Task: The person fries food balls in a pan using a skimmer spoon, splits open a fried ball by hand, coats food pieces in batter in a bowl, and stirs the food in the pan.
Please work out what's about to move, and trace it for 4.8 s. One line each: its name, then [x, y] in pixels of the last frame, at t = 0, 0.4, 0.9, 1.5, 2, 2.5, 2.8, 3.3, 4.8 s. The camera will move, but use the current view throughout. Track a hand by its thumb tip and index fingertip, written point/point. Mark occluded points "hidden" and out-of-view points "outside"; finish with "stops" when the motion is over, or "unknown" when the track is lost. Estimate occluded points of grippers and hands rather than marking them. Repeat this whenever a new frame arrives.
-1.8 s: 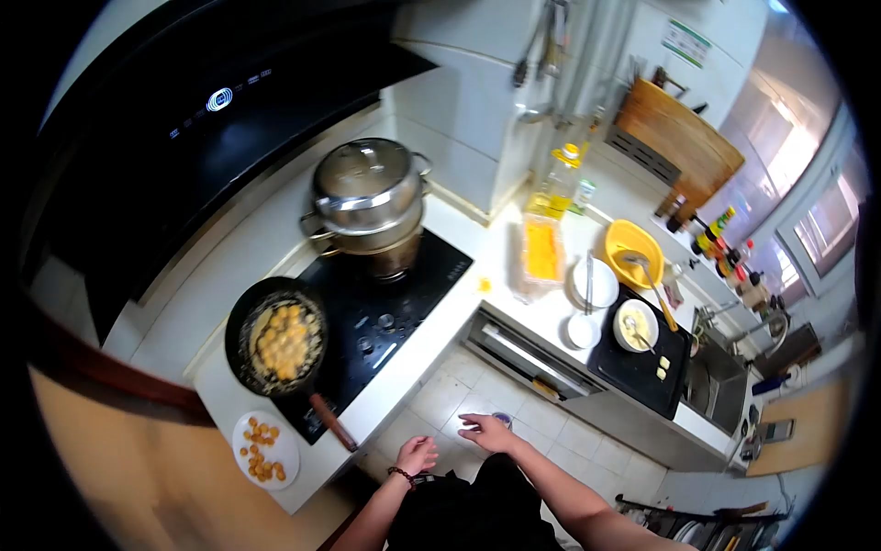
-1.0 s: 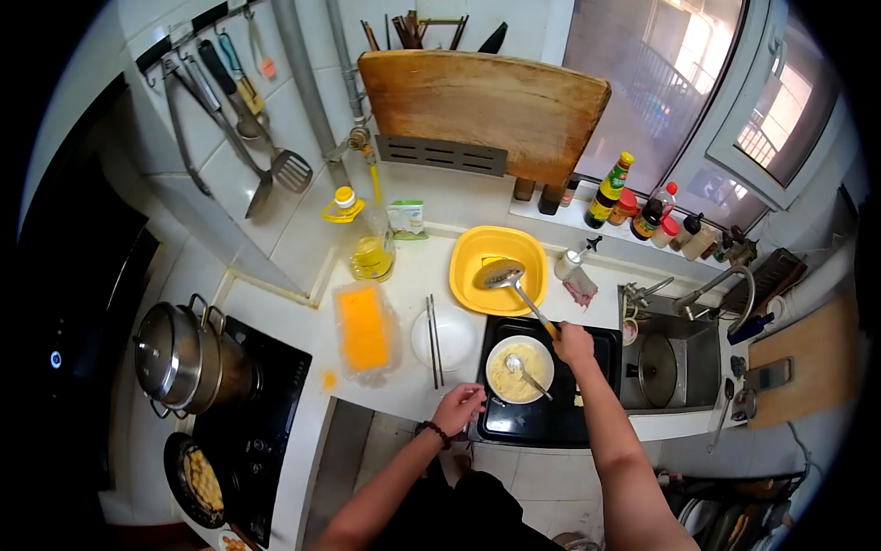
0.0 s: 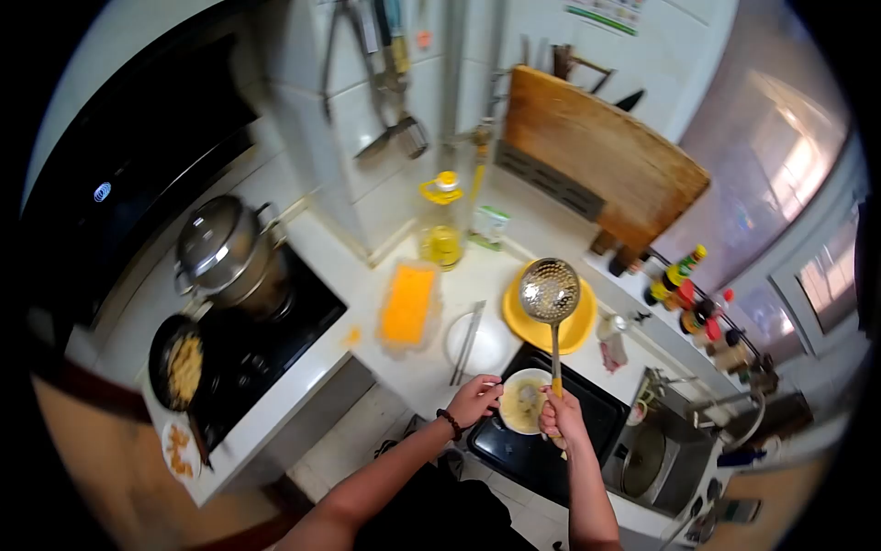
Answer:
metal skimmer spoon with yellow handle: [555, 328] [338, 385] [151, 388] [157, 365] [141, 376] [130, 376] [136, 393] [131, 355] [135, 370]
left hand: [500, 389]/[499, 383] [358, 444]/[361, 434] [230, 478]/[235, 473] [188, 450]/[196, 448] [184, 443]/[191, 441] stops
right hand: [550, 392]/[542, 394] [415, 434]/[401, 435] [203, 413]/[204, 411] [193, 380]/[197, 377] [181, 391]/[182, 391] [172, 391]/[174, 384] [179, 400]/[181, 391] [165, 367]/[164, 354] [164, 358]/[163, 354]

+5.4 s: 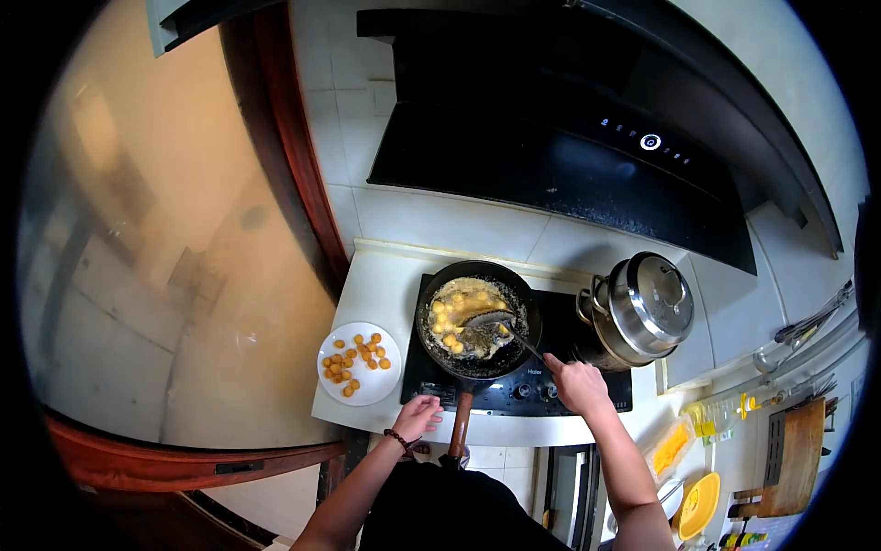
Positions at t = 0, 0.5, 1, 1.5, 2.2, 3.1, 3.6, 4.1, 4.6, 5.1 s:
metal skimmer spoon with yellow handle: [512, 331] [508, 314] [519, 342] [519, 360] [491, 319] [516, 327] [509, 339] [483, 353] [515, 322] [498, 324]
right hand: [565, 379]/[550, 355] [544, 358]/[533, 338] [583, 389]/[567, 369] [582, 401]/[568, 385] [543, 369]/[531, 347] [535, 374]/[532, 362] [537, 387]/[533, 371] [522, 404]/[518, 384] [537, 371]/[539, 353] [545, 372]/[536, 354]

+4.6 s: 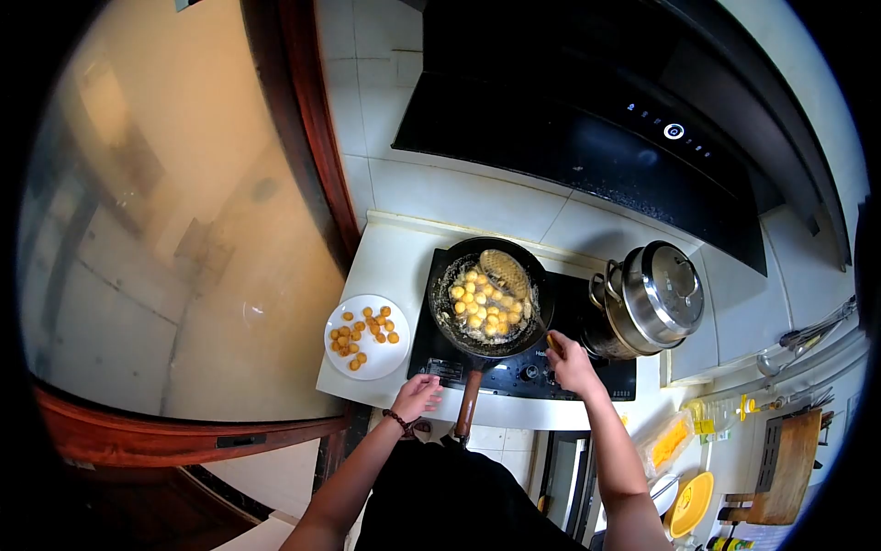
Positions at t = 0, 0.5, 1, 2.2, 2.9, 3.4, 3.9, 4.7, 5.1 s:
metal skimmer spoon with yellow handle: [530, 300] [513, 302] [548, 328] [551, 335] [518, 307] [527, 295] [513, 297] [536, 313] [521, 321]
right hand: [549, 352]/[552, 334] [557, 353]/[549, 334] [608, 374]/[594, 358] [613, 376]/[597, 361] [555, 365]/[547, 340] [552, 336]/[547, 317] [549, 352]/[543, 333] [551, 360]/[553, 343] [531, 366]/[528, 358]

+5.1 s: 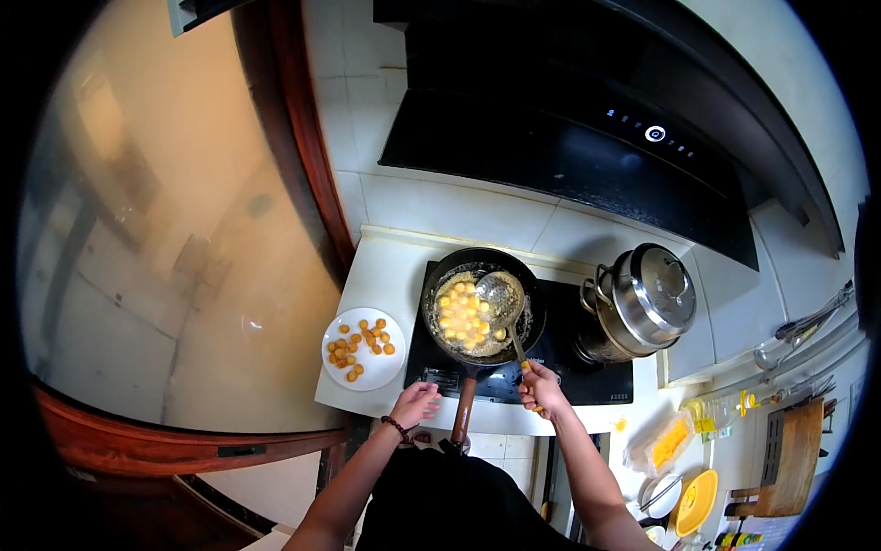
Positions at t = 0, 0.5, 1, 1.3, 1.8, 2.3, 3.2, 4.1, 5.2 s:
metal skimmer spoon with yellow handle: [512, 328] [499, 332] [520, 318] [524, 311] [490, 323] [495, 296] [519, 349] [509, 322] [566, 399]
left hand: [434, 387]/[435, 388] [431, 388]/[432, 389] [432, 389]/[433, 389] [435, 388]/[435, 389] [433, 387]/[434, 389] [431, 389]/[433, 390] [426, 388]/[427, 390] [392, 391]/[393, 391] [570, 468]/[570, 458]
right hand: [524, 371]/[521, 363] [517, 369]/[513, 364] [534, 368]/[533, 353] [537, 366]/[539, 350] [512, 377]/[512, 361] [536, 347]/[526, 327] [564, 396]/[555, 380] [542, 388]/[538, 367] [585, 482]/[580, 463]

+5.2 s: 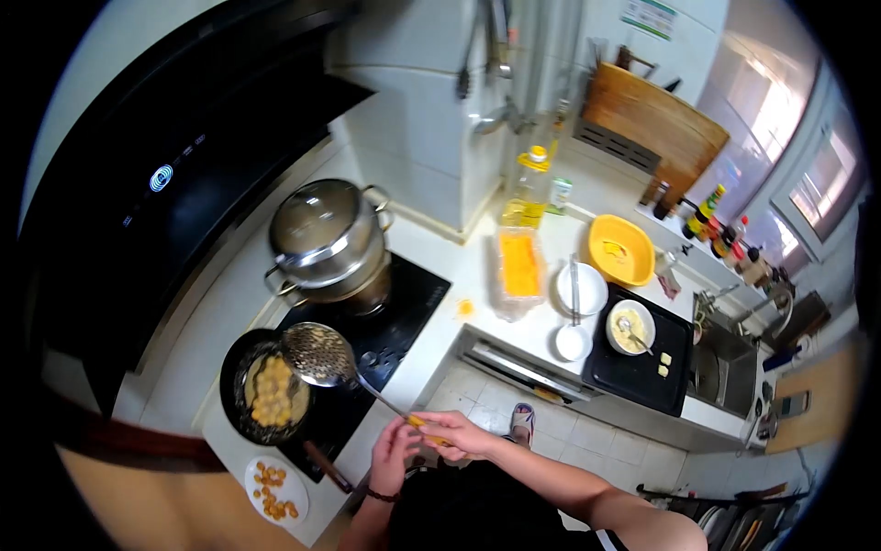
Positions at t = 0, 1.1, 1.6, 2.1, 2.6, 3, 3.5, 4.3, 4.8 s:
metal skimmer spoon with yellow handle: [359, 379] [629, 260] [635, 259] [628, 260] [628, 260] [628, 260] [628, 260] [628, 260] hidden
golden fried ball: [293, 514] [293, 514] [293, 514] [293, 514] [293, 514] [293, 514] [288, 513] [302, 537] outside
left hand: [404, 431]/[405, 417] [659, 304]/[648, 305] [627, 318]/[620, 320] [537, 354]/[535, 354] [402, 514]/[405, 509] [321, 527]/[317, 530] [294, 513]/[284, 511] [298, 538]/[295, 538] unknown
right hand: [425, 428]/[409, 416] [665, 291]/[665, 278] [669, 287]/[672, 276] [553, 350]/[546, 344] [423, 497]/[415, 496] [343, 526]/[337, 523] [300, 516]/[295, 512] [290, 514]/[287, 511] outside

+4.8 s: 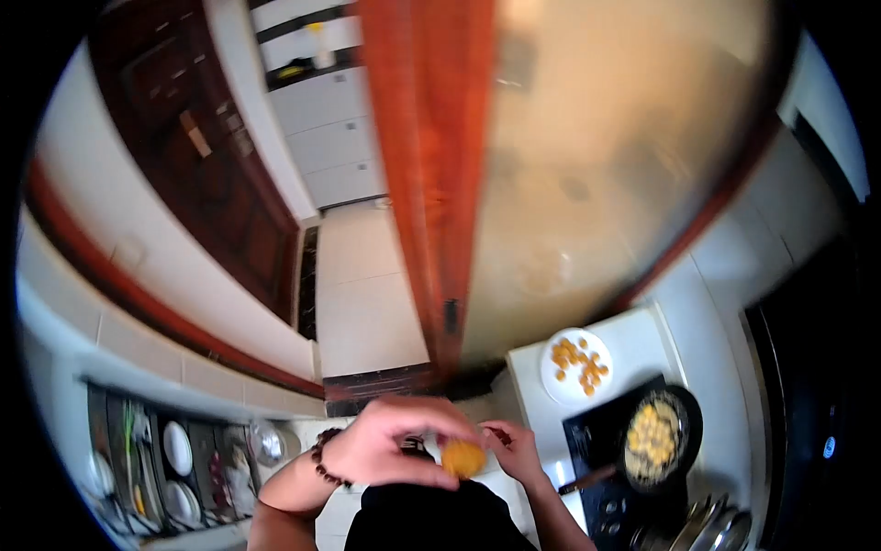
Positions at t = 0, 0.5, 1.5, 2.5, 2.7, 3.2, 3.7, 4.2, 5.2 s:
left hand: [452, 477]/[474, 434] [103, 472]/[117, 460] [316, 227]/[327, 234] [446, 182]/[449, 195] [488, 156]/[490, 169] [566, 150]/[565, 164] [532, 160]/[527, 177] [370, 203]/[374, 222] [294, 399]/[304, 411]
right hand: [486, 433]/[484, 427] [328, 397]/[327, 393] [331, 233]/[336, 230] [444, 167]/[454, 169] [490, 145]/[499, 146] [567, 144]/[576, 148] [487, 210]/[487, 217] [352, 175]/[350, 197] [255, 395]/[263, 406]

